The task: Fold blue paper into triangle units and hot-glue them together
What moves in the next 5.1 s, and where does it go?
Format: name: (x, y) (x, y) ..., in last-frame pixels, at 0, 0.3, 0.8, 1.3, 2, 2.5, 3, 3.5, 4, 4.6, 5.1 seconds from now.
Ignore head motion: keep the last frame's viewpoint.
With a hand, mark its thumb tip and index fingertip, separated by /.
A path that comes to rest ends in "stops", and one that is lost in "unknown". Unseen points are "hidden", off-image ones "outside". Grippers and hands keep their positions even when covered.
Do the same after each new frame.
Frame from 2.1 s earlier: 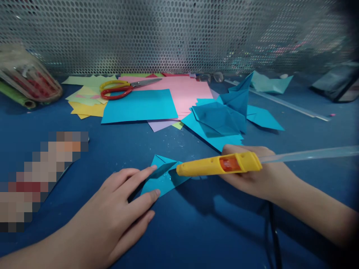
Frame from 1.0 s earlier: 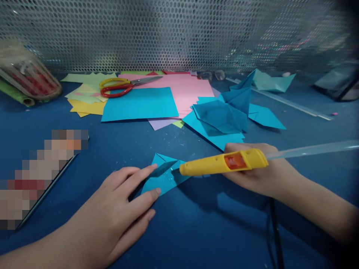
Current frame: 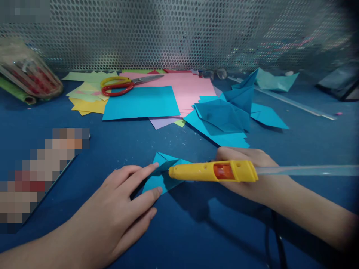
yellow hot glue gun: (216, 171) (213, 173) (216, 178) (221, 165) (231, 153) (233, 166) (230, 166) (229, 154) (222, 158) (227, 153) (228, 142)
small blue folded paper triangle: (163, 173) (163, 174) (166, 170) (166, 173) (169, 173) stops
right hand: (218, 166)/(227, 175) (217, 167)/(225, 174) (218, 169)/(228, 175) (220, 159)/(234, 171) (228, 151)/(239, 161) (227, 156)/(231, 162) (225, 155)/(231, 164) (214, 151)/(233, 163) (210, 158)/(222, 164) (208, 158)/(213, 162) (210, 153)/(220, 154)

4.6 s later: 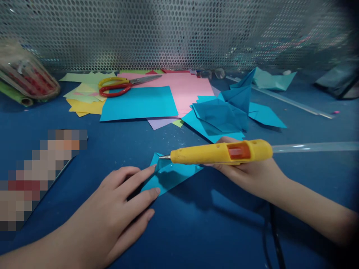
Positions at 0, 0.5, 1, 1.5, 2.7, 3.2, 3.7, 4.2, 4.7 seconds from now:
yellow hot glue gun: (224, 153) (224, 142) (227, 125) (291, 98) (260, 109) (266, 109) stops
small blue folded paper triangle: (167, 173) (168, 173) (171, 174) (167, 181) (169, 183) (168, 181) (162, 177) stops
left hand: (144, 204)/(162, 195) (143, 203)/(163, 196) (141, 203)/(161, 198) (143, 202)/(152, 188) (145, 198)/(160, 175) (139, 201)/(165, 183) (140, 202)/(167, 190) (139, 201)/(162, 194) (141, 203)/(161, 194)
right hand: (205, 158)/(210, 163) (208, 154)/(218, 154) (219, 141)/(218, 142) (270, 109)/(279, 108) (258, 111)/(271, 104) (201, 175)/(184, 161) (191, 195)/(166, 185) stops

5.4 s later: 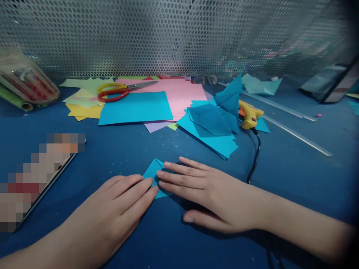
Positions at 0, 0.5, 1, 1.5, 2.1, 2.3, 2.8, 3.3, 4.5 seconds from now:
small blue folded paper triangle: (155, 176) (155, 172) (155, 173) (158, 177) (158, 179) (164, 180) (165, 184) (152, 181) (180, 169)
large blue folded paper diamond: (211, 120) (211, 120) (211, 120) (211, 120) (211, 120) (211, 120) (215, 116) (185, 146) (136, 177)
left hand: (137, 203)/(158, 194) (135, 198)/(157, 191) (131, 211)/(161, 194) (137, 218)/(159, 200) (136, 220)/(159, 194) (130, 209)/(165, 195) (134, 205)/(159, 197) (130, 196)/(149, 184) (147, 215)/(163, 202)
right hand: (180, 220)/(156, 186) (181, 244)/(155, 186) (180, 244)/(155, 188) (182, 220)/(164, 189) (185, 191)/(167, 183) (211, 138)/(196, 131) (224, 120)/(223, 102) (199, 156)/(186, 137) (189, 168)/(176, 162)

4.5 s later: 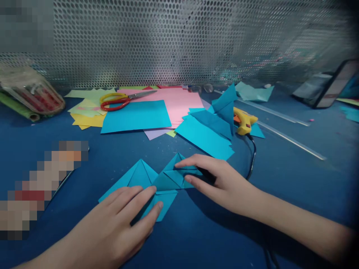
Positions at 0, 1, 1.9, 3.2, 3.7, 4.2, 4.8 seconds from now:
yellow hot glue gun: (244, 121) (244, 121) (244, 121) hidden hidden hidden (268, 95)
large blue folded paper diamond: (137, 184) (139, 187) (139, 186) (138, 189) stops
left hand: (148, 219)/(163, 208) (152, 235)/(165, 211) (148, 225)/(167, 209) (148, 226)/(168, 210) (146, 228)/(167, 210) stops
right hand: (187, 175)/(175, 169) (181, 185)/(173, 175) (185, 188)/(170, 179) unknown

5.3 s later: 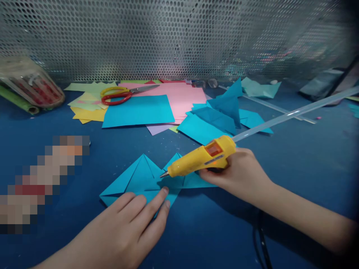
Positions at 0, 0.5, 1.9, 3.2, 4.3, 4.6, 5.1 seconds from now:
yellow hot glue gun: (205, 156) (198, 162) (212, 154) (205, 161) (200, 162) (205, 160) (210, 156)
left hand: (154, 229)/(168, 207) (155, 228)/(168, 208) (154, 226)/(169, 208) (153, 228)/(169, 207) (152, 225)/(168, 207) (151, 224)/(168, 208) (152, 222)/(169, 207)
right hand: (206, 166)/(214, 171) (204, 167)/(202, 166) (213, 162)/(230, 169) (212, 163)/(218, 173) (207, 164)/(205, 167) (212, 162)/(212, 167) (213, 160)/(215, 165)

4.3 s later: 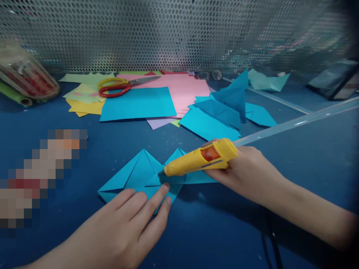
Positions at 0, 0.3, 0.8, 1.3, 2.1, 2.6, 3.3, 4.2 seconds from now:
yellow hot glue gun: (203, 157) (209, 155) (213, 151) (217, 154) (218, 157) (218, 156) (200, 167) (211, 153)
right hand: (211, 159)/(209, 162) (216, 157)/(216, 163) (217, 155)/(219, 160) (221, 156)/(231, 165) (218, 156)/(223, 163) (218, 152)/(221, 162) (208, 161)/(197, 159) (211, 155)/(214, 159)

